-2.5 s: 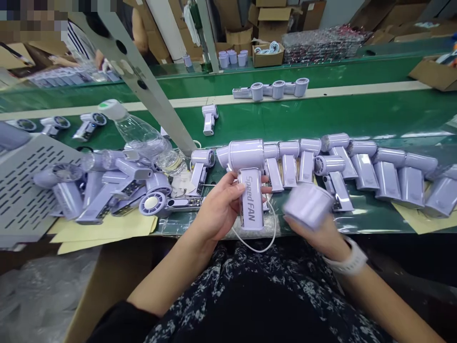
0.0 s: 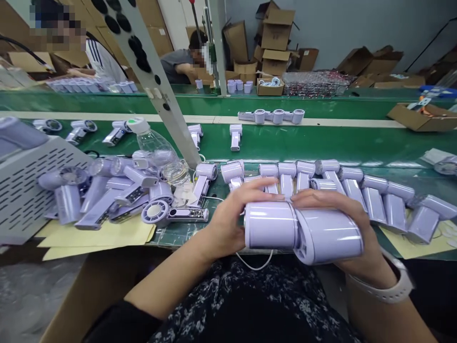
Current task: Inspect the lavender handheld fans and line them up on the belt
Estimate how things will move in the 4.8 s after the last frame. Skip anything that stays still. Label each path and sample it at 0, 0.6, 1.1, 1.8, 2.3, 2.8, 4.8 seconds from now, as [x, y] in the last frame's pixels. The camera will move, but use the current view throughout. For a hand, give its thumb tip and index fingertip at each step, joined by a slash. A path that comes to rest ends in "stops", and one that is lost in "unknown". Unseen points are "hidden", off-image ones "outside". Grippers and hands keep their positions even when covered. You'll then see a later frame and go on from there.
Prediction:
lavender handheld fan: [270, 226] [281, 237] [256, 217] [271, 225] [276, 219] [278, 223] [265, 223]
lavender handheld fan: [328, 235] [317, 230] [278, 233] [255, 214] [255, 211] [256, 209] [247, 211]
small whitish wiping cloth: [184, 194] [184, 194] [184, 194] [184, 194] [184, 194] [184, 194] [204, 177]
left hand: [276, 238]/[272, 200] [299, 233]/[281, 191] [253, 185]/[257, 181] [254, 177]/[268, 183] [277, 193]/[274, 178] [247, 170]/[246, 187] [219, 165]/[213, 168]
right hand: [308, 242]/[321, 197] [305, 216]/[323, 176] [273, 232]/[283, 193] [260, 235]/[263, 207] [264, 227]/[270, 196] [265, 231]/[266, 211] [253, 236]/[252, 204]

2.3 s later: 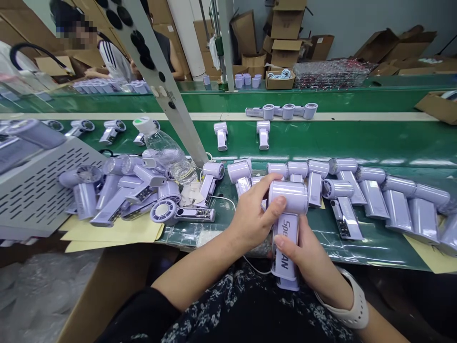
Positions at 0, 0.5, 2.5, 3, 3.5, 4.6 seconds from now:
lavender handheld fan: [287, 224] [288, 227] [275, 227] outside hidden hidden
lavender handheld fan: [264, 214] [264, 211] [255, 213] outside hidden hidden
lavender handheld fan: [263, 133] [263, 133] [263, 133] [263, 133] [284, 104] [240, 173]
lavender handheld fan: [221, 134] [221, 134] [221, 134] [221, 134] [221, 134] [215, 179]
small whitish wiping cloth: [191, 193] [191, 193] [211, 176] [194, 186] stops
white charging cable: [257, 271] [257, 271] [257, 271] [257, 271] [257, 271] [264, 261]
left hand: [288, 197]/[285, 179] [256, 170]/[254, 188] [226, 165]/[219, 167] unknown
right hand: [273, 232]/[280, 197] [275, 236]/[275, 213] [262, 242]/[260, 205] [455, 174]/outside [301, 132]/[304, 130] [266, 207]/[272, 215]

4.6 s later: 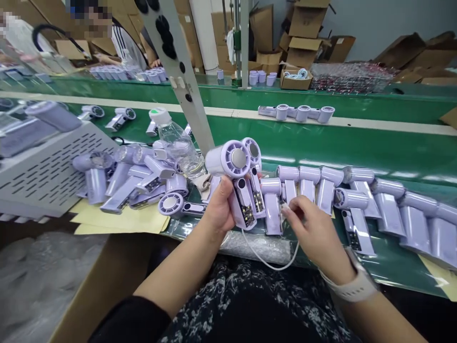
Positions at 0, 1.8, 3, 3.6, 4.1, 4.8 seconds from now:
lavender handheld fan: [252, 173] [304, 190] [305, 203] [308, 204] [319, 207] [329, 219]
lavender handheld fan: [233, 179] hidden [258, 187] [262, 185] [265, 188] [277, 205]
right hand: [277, 211]/[282, 220] [307, 217]/[293, 201] [303, 220]/[295, 208] [308, 213]/[298, 205] [319, 220]/[305, 219] [350, 214]/[310, 216]

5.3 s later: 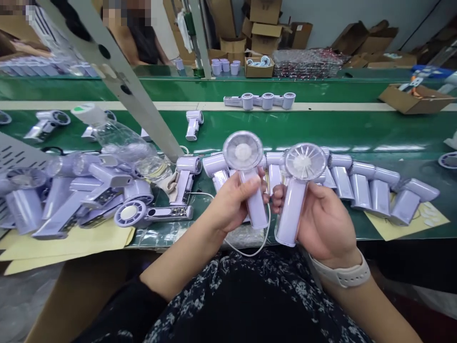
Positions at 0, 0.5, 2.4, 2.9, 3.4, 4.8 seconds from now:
lavender handheld fan: [298, 186] [305, 183] [437, 165] outside hidden hidden
lavender handheld fan: [248, 173] [264, 181] [425, 157] [444, 173] hidden hidden
lavender handheld fan: [217, 171] [217, 171] [217, 171] [216, 180] [213, 195] [164, 176]
lavender handheld fan: [413, 198] [413, 198] [413, 198] [415, 193] hidden [194, 161]
white charging cable: [248, 254] [248, 254] [248, 254] [248, 254] [248, 254] [231, 268]
left hand: [264, 176]/[266, 176] [266, 192]/[258, 168] [224, 179]/[208, 145] unknown
right hand: [303, 176]/[284, 184] [305, 176]/[300, 162] [417, 165]/[441, 158] [396, 194]/[433, 202] unknown

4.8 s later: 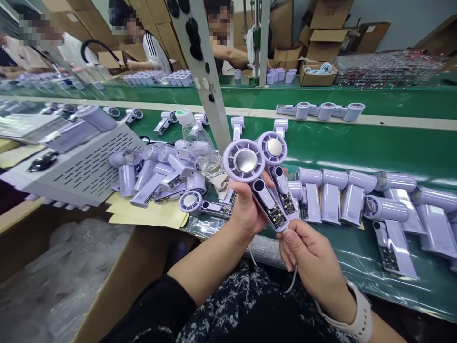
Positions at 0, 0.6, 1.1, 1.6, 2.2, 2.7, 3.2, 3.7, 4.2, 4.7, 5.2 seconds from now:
lavender handheld fan: [256, 181] [244, 189] [251, 189] [282, 200] [285, 197] [295, 200] [286, 200] [289, 201] [281, 200] [282, 205] [289, 211]
white charging cable: [288, 290] [282, 288] [290, 292] [298, 277] stops
left hand: [231, 179]/[269, 189] [218, 179]/[261, 195] [227, 185]/[265, 191] [284, 192]/[304, 191] [293, 198]/[302, 184] [309, 209]/[291, 187] [295, 198]/[301, 204] [304, 206]/[288, 197] [295, 201]/[291, 197] [284, 193]/[300, 198] [286, 193]/[309, 213]
right hand: [283, 225]/[279, 244] [289, 228]/[289, 254] [303, 226]/[297, 244] [306, 210]/[298, 206] [309, 211]/[299, 211] [310, 214]/[302, 221] [303, 208]/[307, 216] [294, 220]/[302, 216] [305, 213]/[295, 215] [303, 215]/[294, 221] [301, 220]/[306, 218]

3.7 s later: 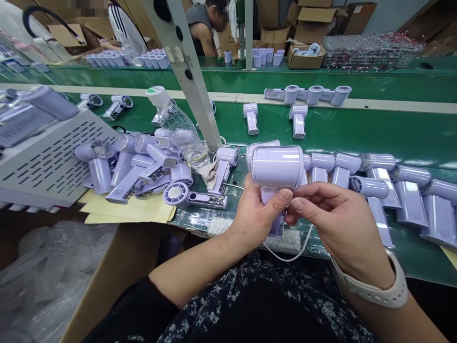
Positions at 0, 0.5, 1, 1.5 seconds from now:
lavender handheld fan: [277, 185] [270, 185] [270, 189] [278, 195]
left hand: [293, 187]/[277, 182] [284, 183]/[279, 181] [272, 176]/[288, 182] [274, 176]/[298, 195]
right hand: [282, 203]/[291, 199] [293, 196]/[284, 198] [292, 197]/[283, 204] [290, 203]/[295, 200]

